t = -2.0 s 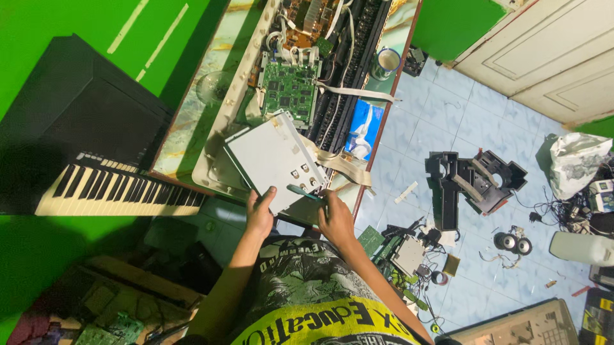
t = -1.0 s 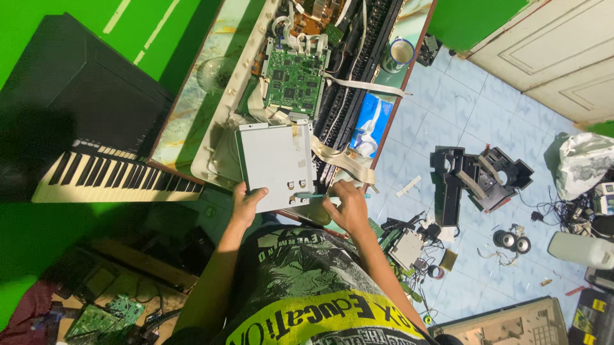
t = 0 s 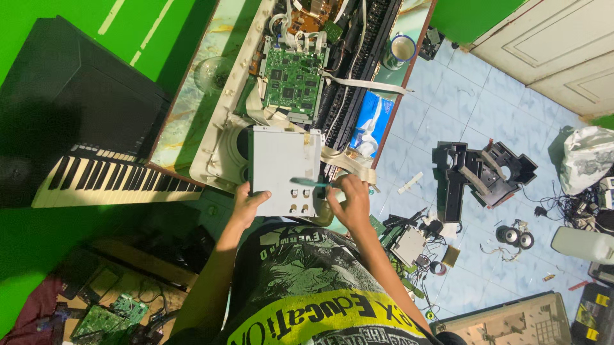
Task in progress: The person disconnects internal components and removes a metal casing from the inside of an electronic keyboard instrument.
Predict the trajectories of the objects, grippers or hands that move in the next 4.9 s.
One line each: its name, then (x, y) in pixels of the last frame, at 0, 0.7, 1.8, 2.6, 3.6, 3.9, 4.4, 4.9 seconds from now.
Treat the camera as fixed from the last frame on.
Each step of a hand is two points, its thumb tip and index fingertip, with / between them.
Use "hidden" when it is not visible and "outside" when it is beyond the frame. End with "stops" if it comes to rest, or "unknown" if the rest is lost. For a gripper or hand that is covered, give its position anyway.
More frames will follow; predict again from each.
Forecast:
silver metal drive casing: (285, 173) (286, 181) (288, 186) (288, 184) (292, 144) (318, 152) (341, 164) (340, 162)
teal toothbrush: (315, 184) (311, 188) (303, 181) (323, 171) (311, 189) (326, 184) (336, 180) (331, 179)
left hand: (270, 194)/(270, 188) (268, 200)/(267, 193) (269, 204)/(270, 197) (269, 201)/(270, 194) (267, 161)/(274, 163) (291, 165)/(297, 169) (315, 167)/(319, 174) (315, 176)/(310, 171)
right hand: (328, 189)/(336, 188) (322, 194)/(326, 188) (316, 190)/(323, 184) (332, 180)/(339, 179) (323, 197)/(323, 191) (335, 195)/(337, 187) (342, 193)/(345, 188) (336, 194)/(339, 186)

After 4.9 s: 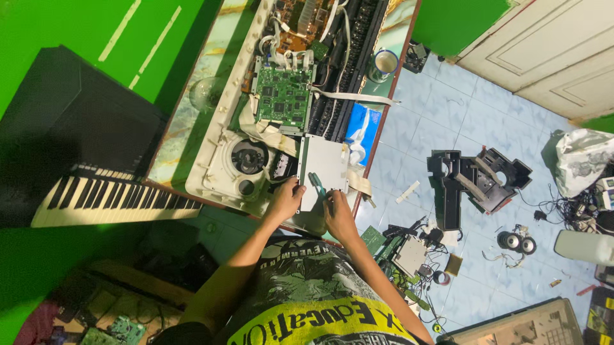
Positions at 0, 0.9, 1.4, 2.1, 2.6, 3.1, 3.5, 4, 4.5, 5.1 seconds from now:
silver metal drive casing: (324, 172) (294, 175) stops
teal toothbrush: (319, 189) (298, 195) (266, 206) (271, 206) (266, 208) (260, 203) (264, 206) (256, 207) stops
left hand: (305, 187)/(300, 182) (280, 205)/(279, 201) (239, 207)/(239, 202) (247, 203)/(254, 194) (243, 198)/(248, 193) (241, 197)/(247, 193) (242, 199)/(248, 194) (243, 201)/(248, 196) (243, 202)/(247, 197) (239, 205)/(247, 197)
right hand: (325, 203)/(328, 196) (308, 208)/(306, 194) (281, 215)/(275, 203) (274, 219)/(273, 202) (280, 221)/(276, 213) (269, 219)/(270, 205) (275, 219)/(276, 212) (268, 217)/(262, 209) (278, 223)/(265, 207) (273, 221)/(269, 212)

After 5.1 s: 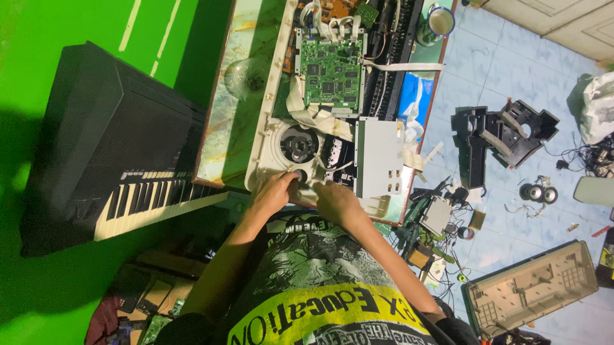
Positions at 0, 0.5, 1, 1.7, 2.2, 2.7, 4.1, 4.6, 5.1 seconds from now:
teal toothbrush: (308, 186) (311, 180) (310, 179) (287, 163) (286, 151) (290, 157) (288, 166) stops
left hand: (291, 185)/(297, 176) (291, 186)/(296, 175) (294, 184)/(296, 176) (280, 169)/(280, 164) (279, 169)/(279, 154) (275, 173)/(270, 151) (277, 177)/(270, 159) stops
right hand: (326, 198)/(319, 190) (326, 193)/(324, 181) (325, 195)/(322, 181) (298, 182)/(297, 162) (295, 178)/(293, 152) (294, 178)/(290, 164) (296, 188)/(287, 173) (290, 187)/(288, 167) (296, 184)/(290, 174)

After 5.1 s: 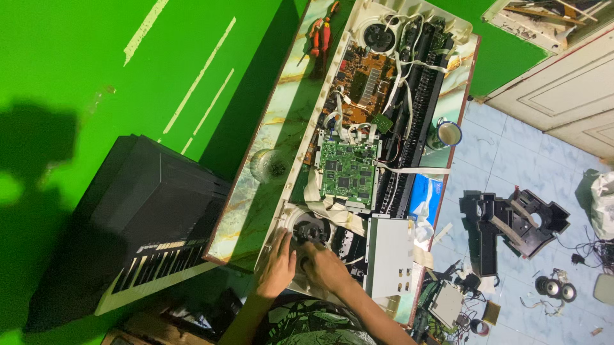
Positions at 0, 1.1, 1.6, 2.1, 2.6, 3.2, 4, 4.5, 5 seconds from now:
teal toothbrush: (301, 243) (308, 252) (311, 259) (306, 259) (308, 253) (295, 226) (294, 229) (295, 234) (301, 253)
left hand: (294, 251)/(287, 231) (293, 253)/(289, 235) (291, 250)/(289, 239) (289, 250)/(286, 235) (288, 251)/(284, 236) (292, 246)/(292, 228) (285, 241)/(287, 223) stops
right hand: (311, 261)/(305, 248) (318, 275)/(316, 258) (317, 273)/(314, 257) (311, 277)/(309, 260) (312, 270)/(304, 253) (307, 256)/(302, 229) (308, 255)/(301, 234) (307, 256)/(302, 236) (308, 272)/(299, 247)

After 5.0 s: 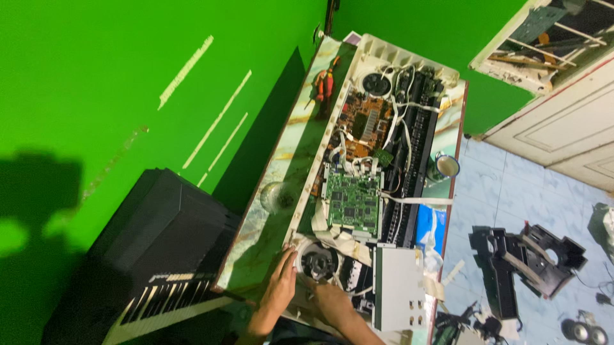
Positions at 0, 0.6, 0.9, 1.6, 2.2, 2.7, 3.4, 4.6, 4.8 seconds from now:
teal toothbrush: (308, 283) (315, 277) (315, 284) (323, 279) (332, 279) (335, 284) (333, 286) (338, 298) (325, 296)
left hand: (293, 269)/(294, 252) (300, 282)/(305, 272) (299, 289)/(304, 276) (310, 291)/(309, 278) (317, 276)/(314, 262) (314, 283)/(316, 271) (320, 286)/(321, 276) (302, 288)/(307, 279) (299, 287)/(306, 279)
right hand: (316, 302)/(306, 277) (328, 291)/(322, 272) (324, 304)/(323, 284) (336, 303)/(335, 287) (343, 300)/(344, 278) (352, 308)/(349, 289) (346, 307)/(346, 291) (355, 309)/(344, 296) (342, 308)/(333, 299)

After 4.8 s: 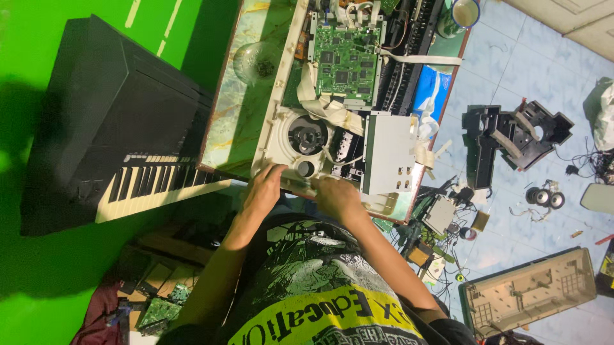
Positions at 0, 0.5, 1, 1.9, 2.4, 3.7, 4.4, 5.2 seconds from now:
teal toothbrush: (305, 183) (302, 177) (282, 183) (289, 170) (295, 168) (289, 150) (287, 159) (294, 162)
left hand: (278, 173)/(286, 165) (273, 172)/(276, 162) (261, 176)/(263, 167) (270, 175)/(275, 167) (274, 174)/(277, 167) (278, 153)/(281, 148) (275, 150)/(279, 144) (279, 159)/(281, 156)
right hand: (322, 193)/(314, 186) (317, 189)/(308, 179) (298, 192)/(294, 190) (311, 173)/(300, 168) (318, 178)/(306, 164) (300, 169)/(295, 153) (300, 173)/(292, 157) (311, 177)/(301, 158)

